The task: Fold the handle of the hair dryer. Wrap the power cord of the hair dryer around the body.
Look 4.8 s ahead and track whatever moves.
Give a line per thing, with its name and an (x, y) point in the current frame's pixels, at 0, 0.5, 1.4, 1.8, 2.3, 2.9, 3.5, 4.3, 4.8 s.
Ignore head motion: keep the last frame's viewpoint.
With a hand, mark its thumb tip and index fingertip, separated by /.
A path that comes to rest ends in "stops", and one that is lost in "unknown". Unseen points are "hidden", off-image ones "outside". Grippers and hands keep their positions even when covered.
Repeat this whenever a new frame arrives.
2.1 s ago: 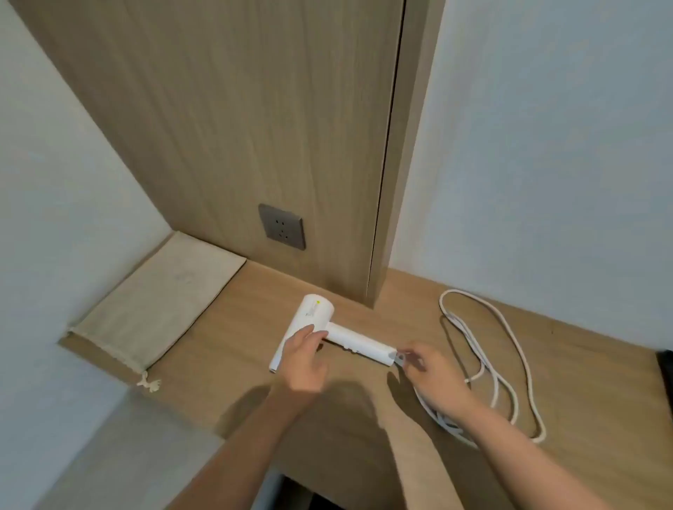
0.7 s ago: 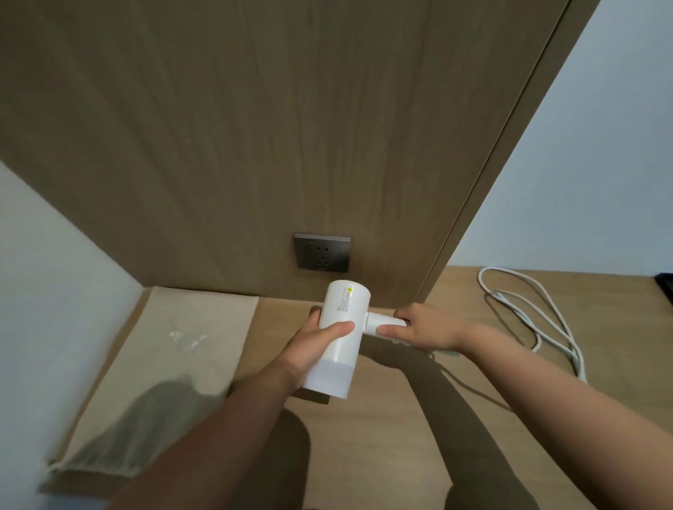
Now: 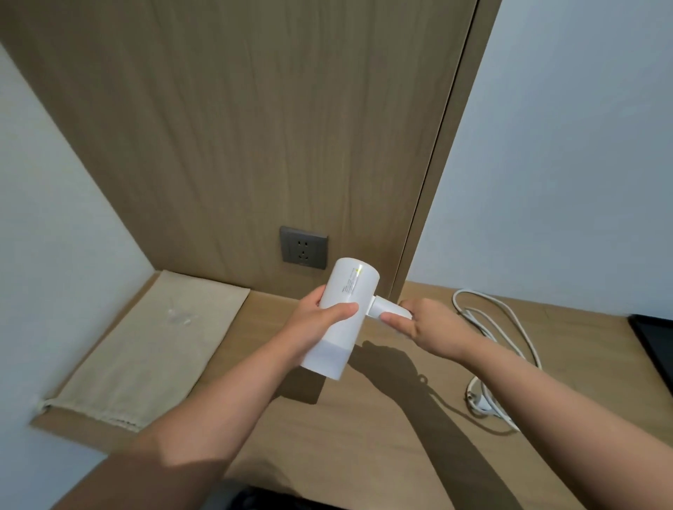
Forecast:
white hair dryer: (346, 313) (356, 305) (341, 262) (341, 269) (356, 314) (315, 348) (317, 343) (354, 364) (354, 364)
white power cord: (496, 352) (496, 352) (496, 352) (496, 352) (496, 352) (462, 382) (464, 377) (429, 354) (459, 341)
left hand: (357, 305)/(348, 291) (363, 287)/(339, 279) (331, 205)/(317, 208) (314, 217)/(302, 228) (346, 347)/(340, 259) (320, 380)/(319, 310) (313, 374)/(313, 315) (435, 381)/(424, 353) (388, 345)/(391, 349)
right hand: (380, 312)/(407, 330) (385, 285)/(397, 307) (383, 214)/(395, 263) (373, 236)/(379, 272) (385, 275)/(408, 300) (395, 329)/(389, 327) (475, 404)/(465, 392) (440, 370)/(451, 369) (487, 296)/(479, 303)

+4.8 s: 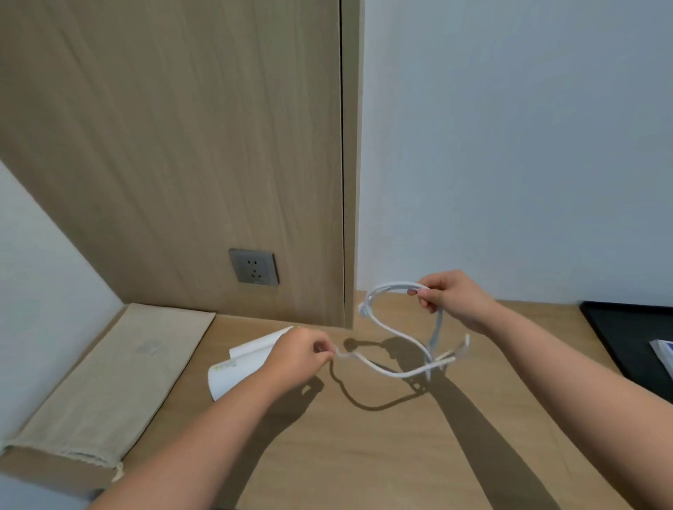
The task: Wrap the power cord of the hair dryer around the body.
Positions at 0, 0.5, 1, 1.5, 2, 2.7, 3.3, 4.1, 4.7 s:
white power cord: (410, 342) (383, 350) (358, 341) (357, 350) (356, 363) (353, 350) (358, 342) (374, 342) (364, 372)
left hand: (332, 350)/(335, 354) (350, 282)/(358, 285) (295, 277)/(304, 282) (320, 279)/(338, 284) (310, 298)/(325, 304) (325, 277)/(335, 288) (351, 260)/(358, 269) (322, 282)/(326, 296) (312, 254)/(320, 268)
right hand: (419, 294)/(411, 300) (381, 277)/(373, 288) (382, 269)/(373, 293) (358, 271)/(355, 259) (347, 284)/(353, 301) (389, 287)/(375, 297) (345, 315)/(349, 320) (408, 271)/(395, 272) (359, 283)/(345, 301)

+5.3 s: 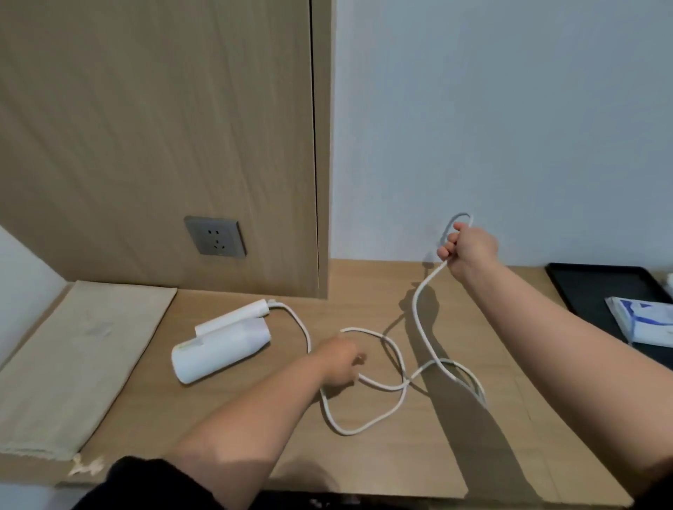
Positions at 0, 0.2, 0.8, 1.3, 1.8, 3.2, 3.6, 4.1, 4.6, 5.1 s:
white hair dryer: (222, 344) (222, 344) (222, 344) (219, 333) (212, 335) (231, 209) (221, 220) (220, 271) (214, 288) (212, 276)
white power cord: (408, 376) (408, 375) (357, 325) (373, 329) (365, 345) (382, 307) (386, 302) (372, 335) (366, 346) (382, 355)
left hand: (353, 373)/(362, 357) (333, 364)/(334, 362) (340, 279)/(339, 284) (260, 337)/(243, 310) (219, 371)/(195, 329) (261, 244)/(262, 240) (247, 236)/(260, 250) (237, 268)/(239, 275) (247, 284)/(229, 283) (249, 280)/(224, 269)
right hand: (460, 240)/(453, 227) (464, 266)/(455, 258) (367, 315)/(369, 324) (402, 269)/(398, 243) (305, 314)/(310, 306) (357, 166)/(346, 187) (369, 190)/(350, 203) (334, 309)/(329, 295) (309, 322)/(319, 326) (327, 316)/(296, 320)

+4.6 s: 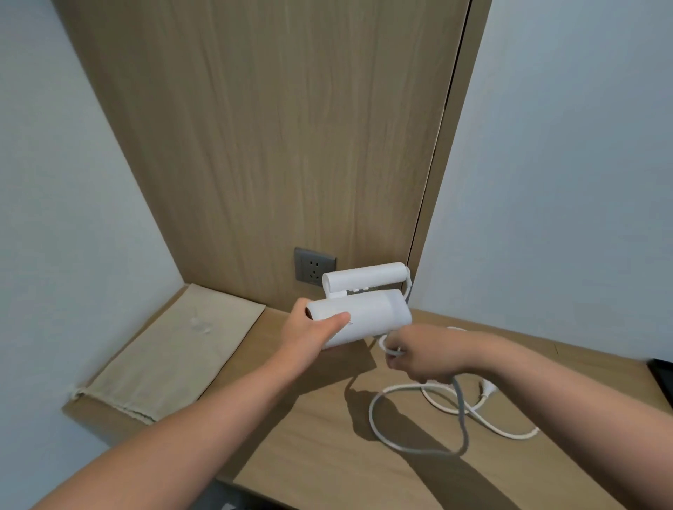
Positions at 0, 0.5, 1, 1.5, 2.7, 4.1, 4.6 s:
white hair dryer: (360, 309) (364, 301) (379, 322) (390, 329) (392, 314) (377, 313) (379, 326)
white power cord: (447, 394) (466, 406) (486, 402) (483, 394) (468, 371) (438, 374) (423, 381)
left hand: (346, 313)/(328, 310) (349, 310)/(328, 297) (363, 336)/(350, 304) (354, 339)/(352, 312) (390, 302)/(371, 297) (350, 295)/(360, 307) (355, 307)/(366, 325)
right hand: (395, 359)/(402, 365) (416, 356)/(385, 354) (408, 316)/(374, 306) (400, 280)/(400, 300) (389, 271)/(406, 296) (424, 288)/(411, 309) (409, 318)/(412, 334)

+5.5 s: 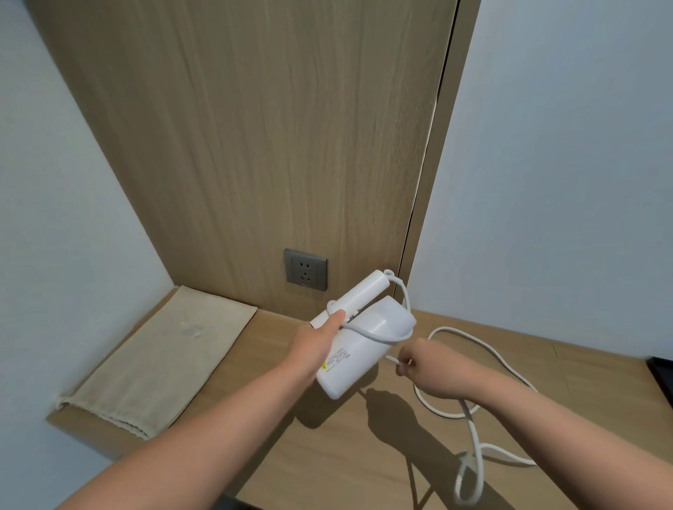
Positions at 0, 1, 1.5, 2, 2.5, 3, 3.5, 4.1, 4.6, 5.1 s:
white hair dryer: (361, 336) (356, 350) (368, 378) (375, 382) (372, 384) (373, 378) (379, 382) (360, 361) (350, 345) (358, 341)
white power cord: (447, 400) (461, 380) (437, 376) (429, 377) (436, 370) (436, 377) (428, 382) (420, 372) (407, 350) (404, 356)
left hand: (341, 312)/(339, 327) (362, 329)/(327, 317) (377, 347)/(356, 346) (384, 348)/(362, 350) (383, 358)/(360, 351) (375, 351)/(361, 347) (379, 352)/(366, 347) (347, 328)/(353, 339) (333, 318)/(343, 337) (338, 317)/(347, 338)
right hand: (403, 361)/(400, 372) (402, 364)/(408, 370) (381, 326)/(387, 328) (366, 323)/(372, 325) (401, 317)/(398, 329) (396, 326)/(395, 342) (386, 326)/(384, 337) (424, 333)/(421, 345) (405, 346)/(404, 365) (406, 354)/(397, 367)

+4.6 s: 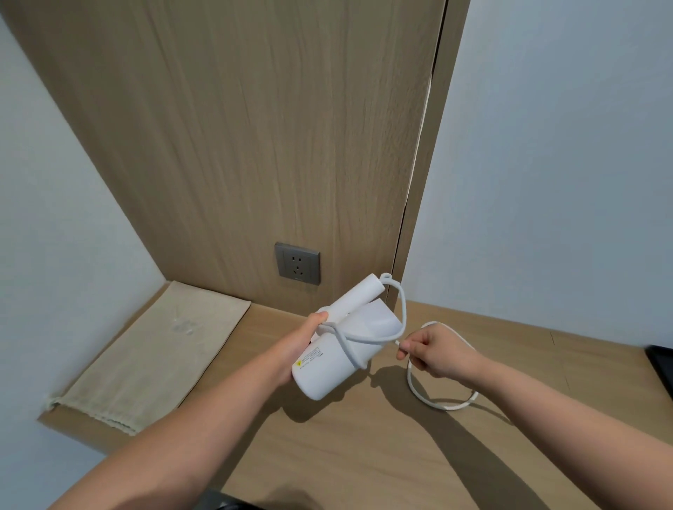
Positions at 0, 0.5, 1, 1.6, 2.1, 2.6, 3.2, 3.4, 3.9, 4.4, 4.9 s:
white hair dryer: (344, 341) (352, 337) (357, 345) (360, 342) (365, 342) (371, 371) (372, 374) (375, 381) (373, 381) (369, 361) (356, 359)
white power cord: (402, 345) (398, 351) (395, 365) (403, 369) (400, 367) (391, 369) (381, 377) (381, 382) (377, 382) (373, 365) (359, 357)
left hand: (326, 313)/(337, 332) (331, 312)/(341, 334) (335, 317)/(337, 338) (353, 312)/(332, 322) (374, 321)/(341, 307) (379, 334)/(359, 340) (381, 340)/(362, 341) (384, 350)/(364, 346) (383, 349)/(364, 346) (380, 324)/(362, 327) (361, 322)/(349, 327)
right hand: (400, 341)/(399, 361) (401, 349)/(391, 363) (400, 377)/(418, 386) (399, 376)/(423, 374) (397, 354)/(419, 348) (393, 324)/(405, 321) (368, 322)/(387, 323) (375, 327)/(369, 318) (378, 327)/(371, 332) (376, 303)/(368, 309) (382, 287)/(397, 305)

